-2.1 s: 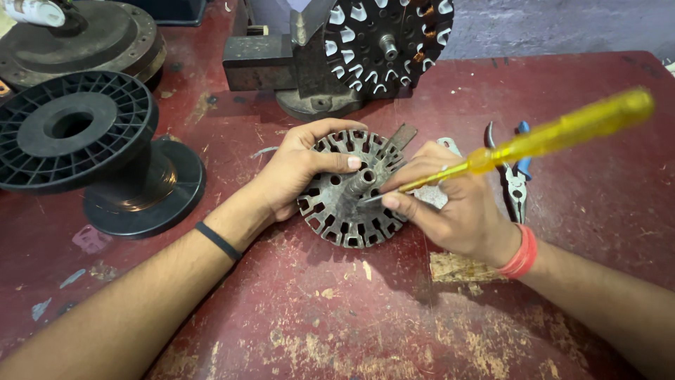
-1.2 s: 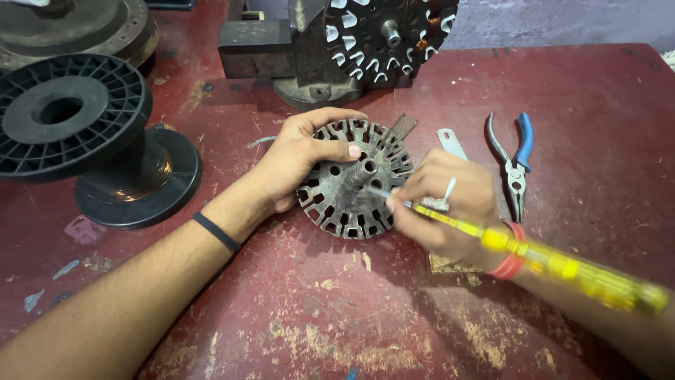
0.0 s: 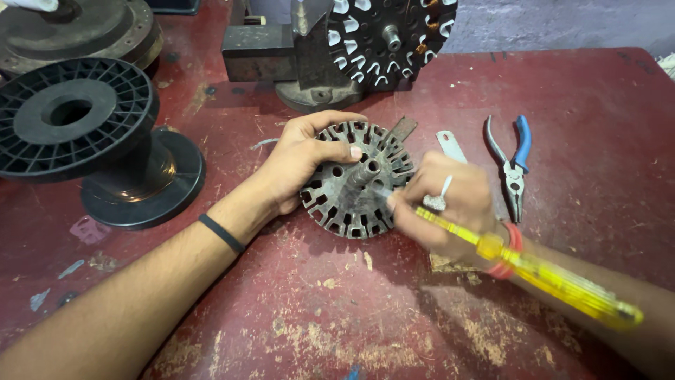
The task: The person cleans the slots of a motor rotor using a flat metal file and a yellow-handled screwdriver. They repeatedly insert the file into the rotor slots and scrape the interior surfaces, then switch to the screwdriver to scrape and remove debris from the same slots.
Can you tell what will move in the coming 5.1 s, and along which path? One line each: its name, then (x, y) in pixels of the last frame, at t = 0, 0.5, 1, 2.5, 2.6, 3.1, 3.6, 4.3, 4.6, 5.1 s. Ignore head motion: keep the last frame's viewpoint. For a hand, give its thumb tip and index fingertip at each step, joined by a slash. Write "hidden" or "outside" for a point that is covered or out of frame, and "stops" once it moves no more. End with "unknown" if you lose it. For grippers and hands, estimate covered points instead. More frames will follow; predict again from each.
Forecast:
yellow-handled screwdriver: (506, 254) (503, 260) (494, 265) (495, 268) (506, 240) (506, 234) (496, 262) (508, 240) (507, 248) (505, 255)
right hand: (393, 201)/(410, 205) (394, 199)/(409, 203) (393, 198)/(406, 201) (392, 199)/(410, 203) (394, 187)/(413, 194) (391, 195)/(407, 197) stops

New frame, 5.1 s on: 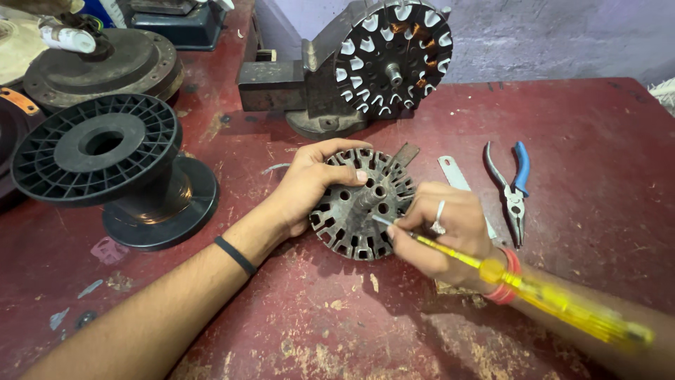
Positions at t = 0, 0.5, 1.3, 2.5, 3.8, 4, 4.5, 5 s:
yellow-handled screwdriver: (506, 278) (508, 273) (515, 246) (521, 242) (577, 188) (596, 73) (473, 153) (466, 159)
flat gray metal blade: (457, 176) (457, 176) (457, 176) (457, 176) (457, 176) (457, 176) (457, 176) (472, 196)
right hand: (400, 219)/(418, 226) (401, 216)/(420, 221) (402, 209)/(416, 211) (403, 211)/(421, 218) (459, 149)/(451, 159) (507, 98)/(505, 115) (485, 174)/(501, 168) (482, 235)/(442, 145)

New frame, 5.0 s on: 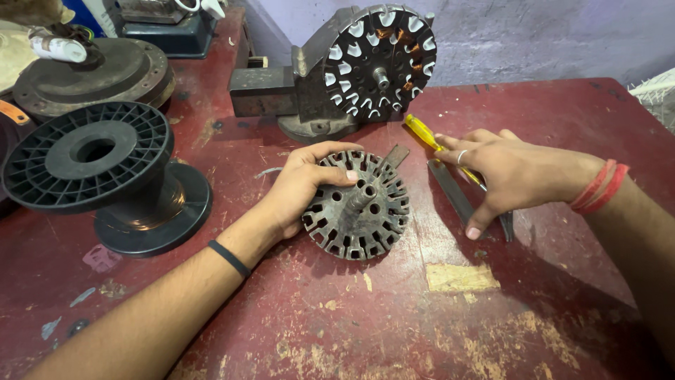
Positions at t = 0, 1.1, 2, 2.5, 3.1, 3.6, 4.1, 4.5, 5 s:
yellow-handled screwdriver: (454, 159) (463, 128) (487, 119) (477, 158) stops
flat gray metal blade: (454, 194) (456, 183) (454, 177) (460, 180) (462, 180) (453, 159) (475, 140) (432, 157) (416, 157)
blue-handled needle-nose pliers: (506, 218) (501, 212) (497, 195) (496, 198) (497, 190) stops
right hand: (471, 234)/(430, 147) (459, 227)/(459, 147) (457, 215)/(444, 135) (465, 219)/(458, 147) (460, 206)/(442, 136) (438, 172)/(429, 165) (470, 136)/(454, 138) (399, 182)/(424, 146) (386, 197)/(386, 190)

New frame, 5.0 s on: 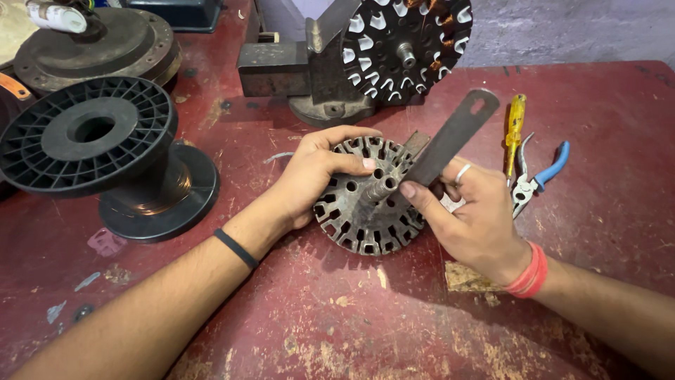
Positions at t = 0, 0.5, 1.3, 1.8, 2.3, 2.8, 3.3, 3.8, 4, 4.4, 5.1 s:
flat gray metal blade: (447, 145) (456, 154) (461, 140) (462, 138) (459, 156) (457, 151) (460, 152) (456, 153) (462, 143) (455, 149) (457, 153)
right hand: (409, 187)/(408, 180) (406, 188)/(406, 183) (410, 179)/(412, 180) (408, 181)/(409, 182) (411, 192)/(406, 192) (413, 190)/(403, 197) (412, 190)/(403, 200) (406, 188)/(402, 196) (413, 181)/(407, 193) (409, 179)/(402, 187) (410, 178)/(404, 186)

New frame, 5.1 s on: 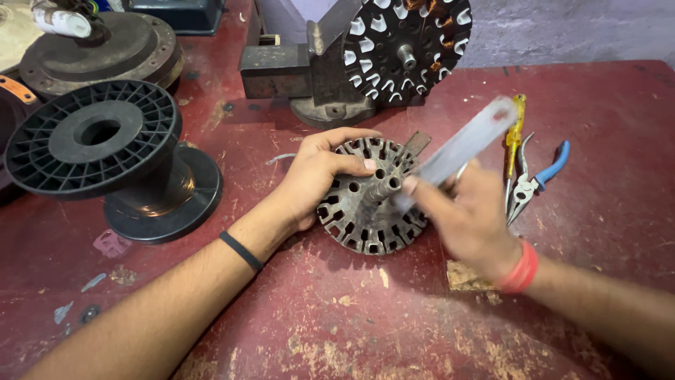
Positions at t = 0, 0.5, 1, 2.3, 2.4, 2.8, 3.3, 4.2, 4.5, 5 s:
flat gray metal blade: (457, 152) (465, 143) (466, 140) (444, 179) (451, 158) (448, 159) (459, 152) (479, 134) (473, 143) (457, 138)
right hand: (410, 177)/(404, 185) (412, 181)/(406, 188) (410, 178)/(401, 188) (406, 200)/(407, 208) (405, 199)/(405, 208) (403, 193)/(402, 197) (411, 187)/(414, 192) (436, 166)/(430, 173) (425, 176)/(419, 173) (417, 171)/(419, 176)

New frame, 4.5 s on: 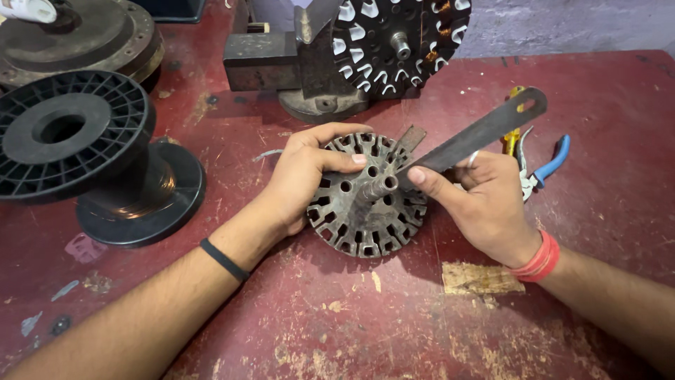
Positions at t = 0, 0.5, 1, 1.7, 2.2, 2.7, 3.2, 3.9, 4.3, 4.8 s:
flat gray metal blade: (470, 140) (453, 135) (461, 138) (460, 133) (460, 134) (460, 127) (458, 117) (459, 119) (457, 139) (454, 138)
right hand: (419, 176)/(413, 172) (410, 170)/(413, 175) (410, 166)/(410, 174) (408, 160)/(407, 172) (408, 162)/(409, 171) (406, 161)/(407, 174) (404, 158)/(405, 167) (406, 160)/(408, 168) (407, 169)/(407, 175) (404, 167)/(406, 175)

